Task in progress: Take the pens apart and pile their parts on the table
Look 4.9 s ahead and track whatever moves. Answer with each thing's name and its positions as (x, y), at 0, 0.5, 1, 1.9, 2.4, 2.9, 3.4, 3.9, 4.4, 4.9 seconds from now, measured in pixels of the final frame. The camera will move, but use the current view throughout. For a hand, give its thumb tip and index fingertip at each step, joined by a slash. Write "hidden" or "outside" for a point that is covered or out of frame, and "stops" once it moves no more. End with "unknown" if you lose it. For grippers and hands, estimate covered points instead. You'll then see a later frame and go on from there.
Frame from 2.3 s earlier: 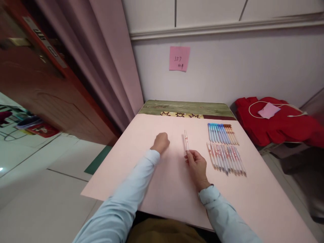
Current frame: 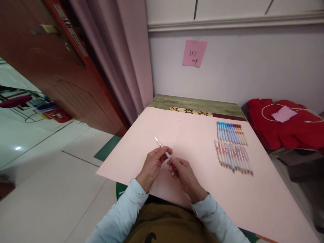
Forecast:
clear patterned pen (barrel): (163, 148) (163, 149) (167, 148) (158, 141) (162, 146) (148, 145) (142, 149) (145, 148) (144, 150) (144, 153)
white pen refill: hidden hidden hidden (171, 155) (167, 150) hidden hidden hidden hidden (141, 154)
clear patterned pen (barrel): (218, 153) (218, 153) (218, 153) (218, 153) (218, 153) (218, 153) (218, 153) (218, 153) (218, 147) (186, 155)
left hand: (167, 147)/(168, 149) (167, 147)/(166, 148) (169, 145)/(169, 146) (163, 142)/(164, 143) (169, 150)/(169, 152) (151, 149)/(148, 152) (146, 152)/(140, 153) (147, 152)/(143, 144) (149, 148)/(145, 142) (190, 151)/(191, 150)
right hand: (172, 156)/(169, 165) (169, 160)/(172, 159) (175, 155)/(170, 160) (171, 162)/(174, 169) (168, 158)/(171, 163) (162, 160)/(160, 150) (175, 165)/(173, 162) (243, 167)/(243, 169) (221, 156)/(224, 160) (191, 166)/(193, 172)

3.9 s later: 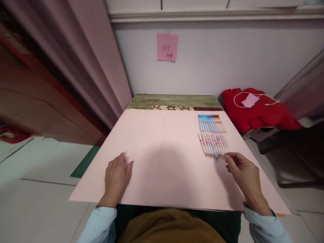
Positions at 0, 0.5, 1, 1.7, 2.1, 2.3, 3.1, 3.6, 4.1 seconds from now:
clear patterned pen (barrel): (201, 144) (202, 141) (171, 157) (160, 153) (160, 154) (156, 151) (157, 152) (129, 146) (108, 150)
white pen refill: hidden hidden hidden hidden hidden hidden hidden (142, 157) (114, 166)
left hand: (131, 162)/(125, 153) (132, 156)/(127, 151) (174, 153)/(176, 150) (163, 151)/(163, 151) (161, 151)/(161, 151) (161, 151)/(160, 151) (159, 149)/(158, 150) (136, 144)/(134, 145) (115, 149)/(112, 150)
right hand: (224, 156)/(224, 157) (205, 149)/(208, 152) (177, 168)/(181, 173) (165, 163)/(165, 164) (167, 159)/(162, 165) (165, 162)/(164, 166) (166, 161)/(164, 167) (171, 161)/(170, 168) (143, 162)/(143, 164)

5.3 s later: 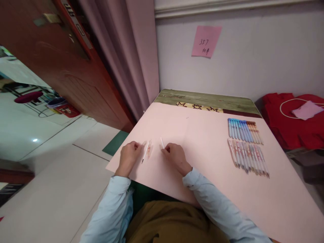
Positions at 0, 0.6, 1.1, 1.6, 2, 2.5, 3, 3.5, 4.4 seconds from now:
clear patterned pen (barrel): (143, 145) (146, 147) (149, 148) stops
white pen refill: (163, 144) (156, 149) (161, 149) stops
clear patterned pen (barrel): (232, 153) (232, 153) (232, 153) (233, 146) (201, 155) (189, 152) (182, 144) (185, 148) (182, 139)
left hand: (141, 146)/(139, 149) (146, 147)/(146, 149) (142, 143)/(142, 145) (176, 152)/(176, 154) (200, 148)/(200, 146) (189, 147)/(191, 149) (184, 143)/(183, 143) (187, 144)/(185, 147) (184, 136)/(183, 138)
right hand: (164, 150)/(165, 153) (157, 157)/(158, 154) (230, 154)/(233, 156) (238, 157)/(240, 160) (202, 163)/(204, 168) (191, 159)/(183, 165) (187, 158)/(186, 158) (192, 151)/(181, 160) (188, 146)/(183, 153)

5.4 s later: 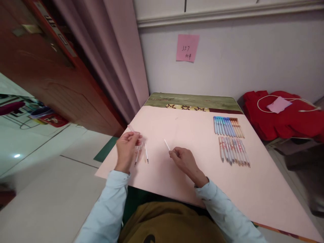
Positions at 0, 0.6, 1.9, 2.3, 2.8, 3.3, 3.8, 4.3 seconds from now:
clear patterned pen (barrel): (133, 131) (132, 150) (134, 150) (134, 150) (134, 150) (134, 150) (134, 150) hidden
white pen refill: (168, 146) (148, 149) (148, 149) (148, 149) (148, 149) (148, 149) (148, 149) hidden
clear patterned pen (barrel): (221, 149) (221, 149) (217, 142) (218, 144) hidden hidden hidden (217, 146)
left hand: (140, 134)/(138, 135) (134, 149)/(132, 154) (166, 153)/(167, 151) (163, 161)/(161, 162) (189, 128)/(195, 100) (188, 128)/(196, 98) (182, 144)/(185, 138) (156, 157)/(157, 156)
right hand: (170, 152)/(174, 161) (156, 157)/(155, 153) (219, 149)/(223, 152) (220, 151)/(224, 153) (209, 130)/(219, 105) (216, 125)/(228, 99) (207, 143)/(211, 149) (232, 155)/(233, 159)

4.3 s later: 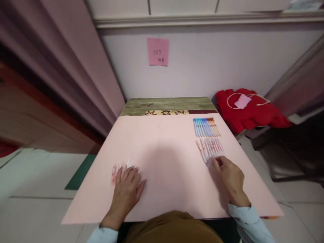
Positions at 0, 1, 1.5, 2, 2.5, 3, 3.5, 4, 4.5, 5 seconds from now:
clear patterned pen (barrel): (201, 151) (194, 147) (146, 156) (139, 155) (137, 152) (129, 150) (134, 156) (91, 160) (106, 177) (111, 173)
white pen refill: hidden hidden hidden hidden hidden (144, 159) (143, 155) (98, 169) (113, 179) (113, 179)
left hand: (142, 179)/(143, 177) (141, 175)/(143, 173) (146, 151)/(151, 150) (139, 150)/(139, 152) (138, 149)/(139, 150) (133, 147)/(132, 148) (142, 155)/(143, 156) (100, 159)/(98, 167) (106, 174)/(106, 180) (112, 171)/(109, 175)
right hand: (215, 160)/(216, 162) (199, 154)/(200, 155) (150, 156)/(149, 168) (148, 154)/(144, 168) (145, 159)/(146, 164) (145, 166)/(151, 163) (148, 157)/(146, 165) (139, 173)/(143, 178) (145, 172)/(145, 176) (206, 154)/(210, 156)

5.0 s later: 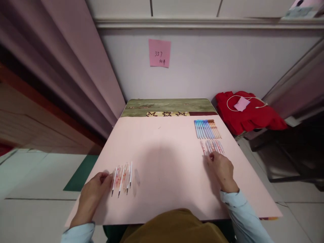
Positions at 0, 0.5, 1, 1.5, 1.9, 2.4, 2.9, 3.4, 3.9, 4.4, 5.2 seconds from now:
clear patterned pen (barrel): (204, 148) (165, 155) (146, 160) (146, 160) (144, 158) (132, 155) (109, 159) (126, 162) (118, 177) (123, 171) hidden
white pen refill: hidden hidden hidden hidden hidden (148, 164) (123, 172) (135, 173) (133, 173) stops
clear patterned pen (barrel): (210, 156) (210, 156) (210, 156) (210, 156) (210, 156) (210, 156) (210, 156) (210, 156) (210, 156) (209, 150) (162, 167)
left hand: (113, 175)/(110, 178) (140, 161)/(145, 158) (150, 159)/(151, 161) (147, 157)/(149, 157) (146, 156)/(147, 157) (140, 155)/(141, 155) (117, 158)/(115, 158) (130, 162)/(131, 162) (123, 178)/(119, 186) (129, 172)/(123, 180) (161, 162)/(163, 160)
right hand: (207, 156)/(211, 158) (170, 161)/(169, 164) (149, 176)/(151, 176) (154, 161)/(149, 172) (155, 160)/(149, 175) (150, 172)/(155, 171) (146, 174)/(149, 178) (135, 187)/(140, 191) (136, 179)/(138, 176) (210, 156)/(214, 158) (166, 169)/(166, 175)

